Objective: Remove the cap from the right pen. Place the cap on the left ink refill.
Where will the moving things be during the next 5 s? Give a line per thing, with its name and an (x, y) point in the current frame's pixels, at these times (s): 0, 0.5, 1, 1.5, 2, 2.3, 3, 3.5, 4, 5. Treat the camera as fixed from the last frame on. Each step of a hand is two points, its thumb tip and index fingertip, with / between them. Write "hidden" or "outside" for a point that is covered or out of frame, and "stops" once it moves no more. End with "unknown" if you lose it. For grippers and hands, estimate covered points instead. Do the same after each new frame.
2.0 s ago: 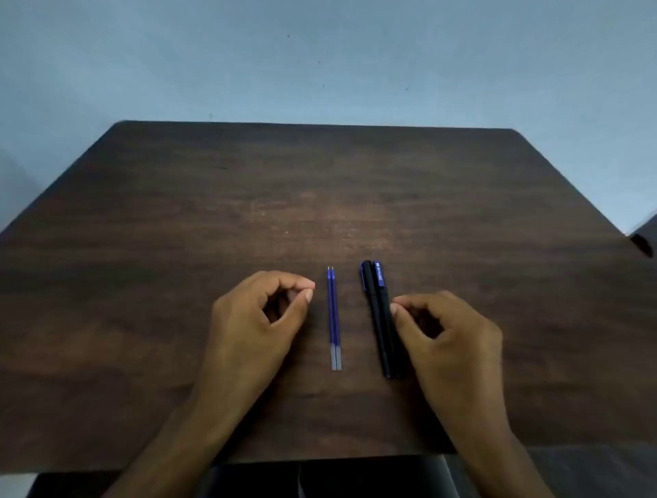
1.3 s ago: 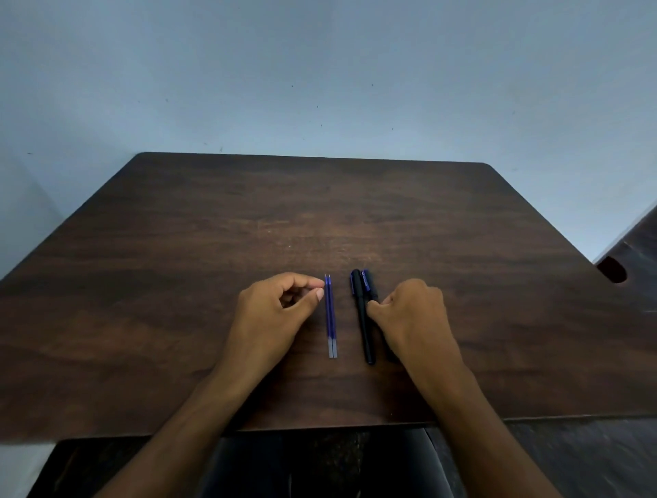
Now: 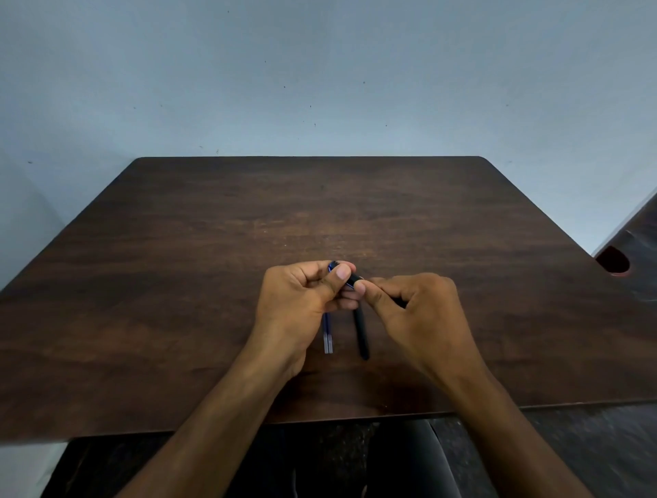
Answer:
black pen barrel: (397, 301) (393, 301) (388, 300) (383, 305) (382, 306) (376, 309) (370, 304) (360, 328) (358, 309) (349, 305)
black pen cap: (345, 274) (341, 271) (307, 255) (276, 287) (286, 297) (285, 296) hidden hidden hidden hidden
black and blue pen grip section: hidden hidden (347, 279) (339, 284) (339, 289) (334, 291) (328, 284) (322, 281) (313, 282) (299, 281)
left hand: (344, 270)/(350, 270) (341, 268)/(347, 266) (300, 247)/(305, 251) (290, 262)/(275, 275) (298, 271)/(280, 288) (297, 274)/(277, 290) (311, 281)/(309, 266) (313, 273)/(327, 267) (311, 276)/(318, 270) (307, 266)/(301, 283)
right hand: (360, 279)/(352, 288) (357, 277)/(348, 272) (365, 281)/(367, 312) (358, 289)/(360, 314) (354, 293)/(353, 319) (347, 296)/(341, 323) (344, 289)/(331, 313) (339, 291)/(325, 317) (328, 292)/(321, 316) (316, 296)/(306, 300)

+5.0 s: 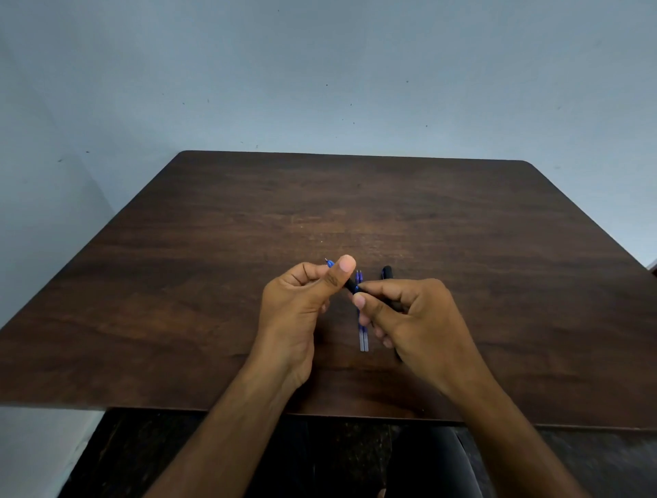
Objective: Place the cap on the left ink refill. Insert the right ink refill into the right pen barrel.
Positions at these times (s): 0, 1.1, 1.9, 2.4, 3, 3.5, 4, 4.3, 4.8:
black and blue pen grip section: (343, 277) (343, 275) (337, 274) (314, 250) (314, 309) (313, 309) (312, 323) (312, 323) hidden
left hand: (353, 263)/(344, 280) (358, 267)/(345, 279) (347, 265)/(340, 275) (315, 243)/(324, 243) (330, 315)/(304, 300) (335, 311)/(305, 305) (326, 277)/(305, 286) (331, 273)/(329, 271) (350, 280)/(354, 274)
right hand: (358, 294)/(347, 296) (357, 292)/(348, 291) (360, 291)/(352, 279) (366, 290)/(359, 292) (370, 290)/(363, 297) (371, 290)/(366, 299) (374, 288)/(368, 291) (371, 284)/(364, 294) (369, 286)/(364, 306)

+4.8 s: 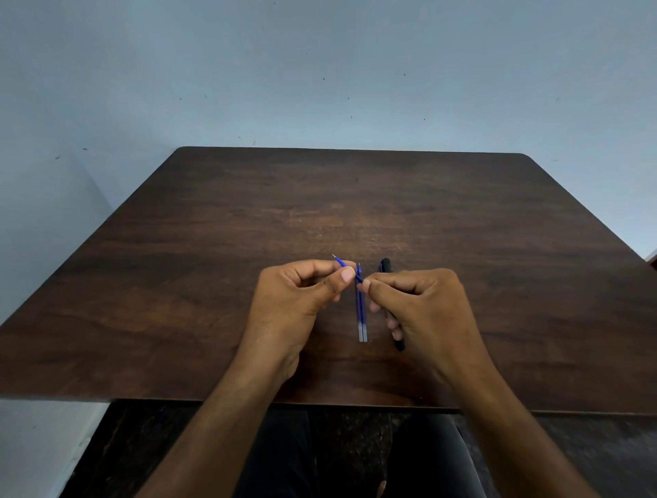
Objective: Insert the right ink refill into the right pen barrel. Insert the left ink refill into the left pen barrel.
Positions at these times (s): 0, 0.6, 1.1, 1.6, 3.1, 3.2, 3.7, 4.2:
black pen barrel: hidden (392, 321) (376, 304) (371, 285) (388, 292) (388, 291) (386, 291) (376, 287)
blue ink refill: (357, 277) (355, 277) (374, 248) (399, 249) (465, 301) (465, 302) (466, 302) hidden
left hand: (349, 271)/(352, 264) (350, 265)/(352, 261) (380, 290)/(355, 264) (375, 298)/(370, 272) (398, 294)/(390, 273) (397, 294)/(391, 273) (395, 292)/(386, 273) (384, 290)/(375, 270)
right hand: (367, 277)/(363, 296) (363, 276)/(355, 288) (379, 252)/(366, 256) (396, 255)/(390, 257) (452, 283)/(460, 292) (453, 284)/(462, 291) (453, 284)/(464, 294) (441, 268)/(444, 280)

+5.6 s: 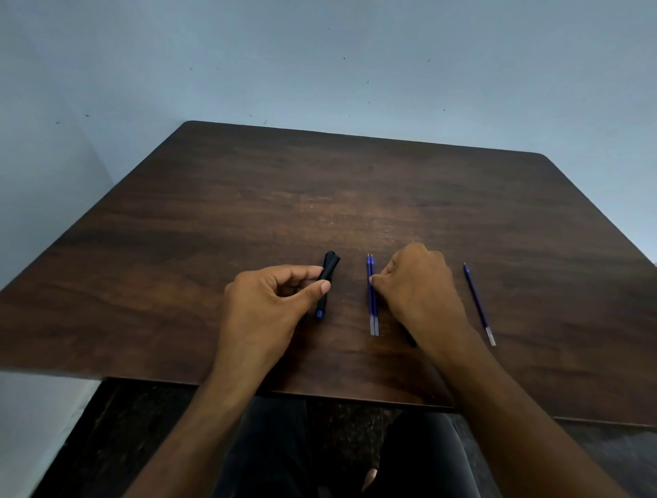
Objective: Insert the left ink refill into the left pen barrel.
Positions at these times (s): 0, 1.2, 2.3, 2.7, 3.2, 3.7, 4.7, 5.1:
black pen barrel: (318, 281) (326, 282) (325, 282) (322, 283) (308, 279) (270, 275) (285, 279) (283, 276)
black and blue pen grip section: (320, 307) (320, 307) (320, 307) (320, 307) (320, 307) (320, 307) (376, 258) (382, 257)
blue ink refill: (375, 295) (385, 280) (371, 253) (360, 263) (348, 258) (308, 253) (327, 271) (325, 266)
left hand: (325, 284)/(318, 267) (329, 286)/(328, 269) (327, 284)/(330, 267) (324, 286)/(327, 269) (314, 281)/(320, 263) (277, 275)/(283, 259) (290, 283)/(300, 265) (287, 281)/(297, 262)
right hand: (371, 276)/(382, 283) (364, 264)/(389, 273) (365, 255)/(362, 263) (357, 256)/(358, 264) (360, 238)/(362, 251) (320, 274)/(339, 290) (376, 259)/(371, 255) (382, 263)/(372, 252)

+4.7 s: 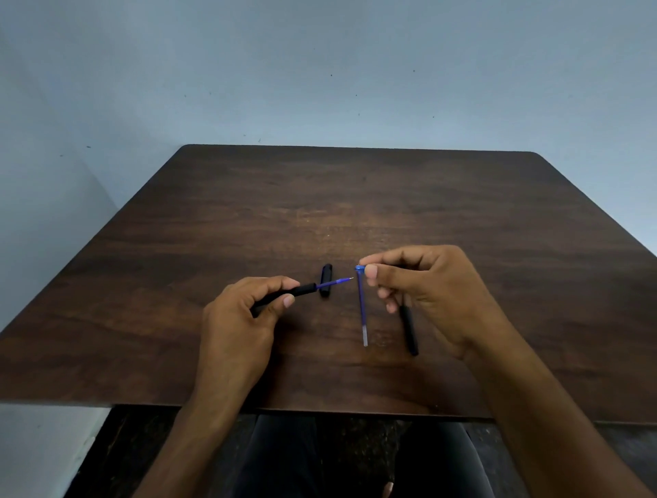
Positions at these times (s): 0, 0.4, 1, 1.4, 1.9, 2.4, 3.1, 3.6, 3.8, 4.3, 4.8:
black and blue pen grip section: (370, 270) (376, 268) (381, 263) (379, 260) (381, 256) (377, 259) (379, 257) (376, 259) (376, 258) (371, 262) (366, 266)
right hand: (371, 271)/(365, 267) (377, 275)/(367, 264) (381, 255)/(375, 256) (379, 251)/(373, 257) (382, 245)/(375, 251) (379, 248)/(371, 253) (381, 246)/(372, 253) (375, 250)/(370, 253) (375, 249)/(371, 252) (370, 252)/(368, 254) (365, 260)/(363, 263)

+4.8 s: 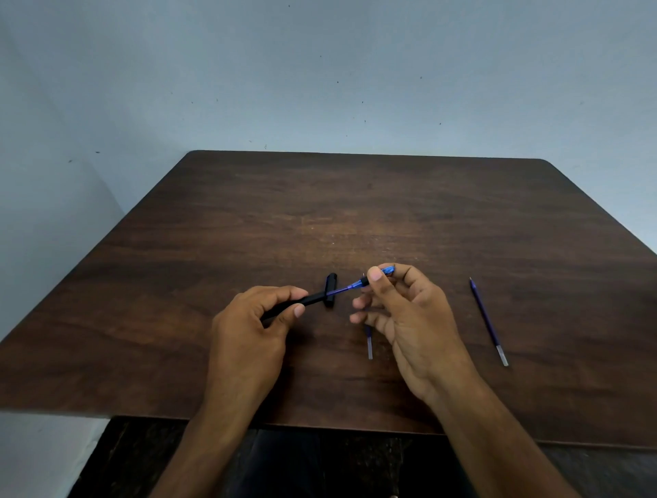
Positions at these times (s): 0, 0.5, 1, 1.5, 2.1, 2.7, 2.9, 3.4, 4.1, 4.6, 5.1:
black and blue pen grip section: (372, 278) (351, 287) (348, 291) (349, 297) stops
right hand: (371, 271)/(368, 274) (351, 286)/(350, 280) (348, 295)/(350, 282) (342, 284)/(349, 300) (355, 285)/(356, 299) (355, 288)/(355, 297) (352, 277)/(355, 302) (355, 290)/(356, 299) (353, 288)/(356, 302) (356, 297)/(354, 294) (356, 298)/(355, 294)

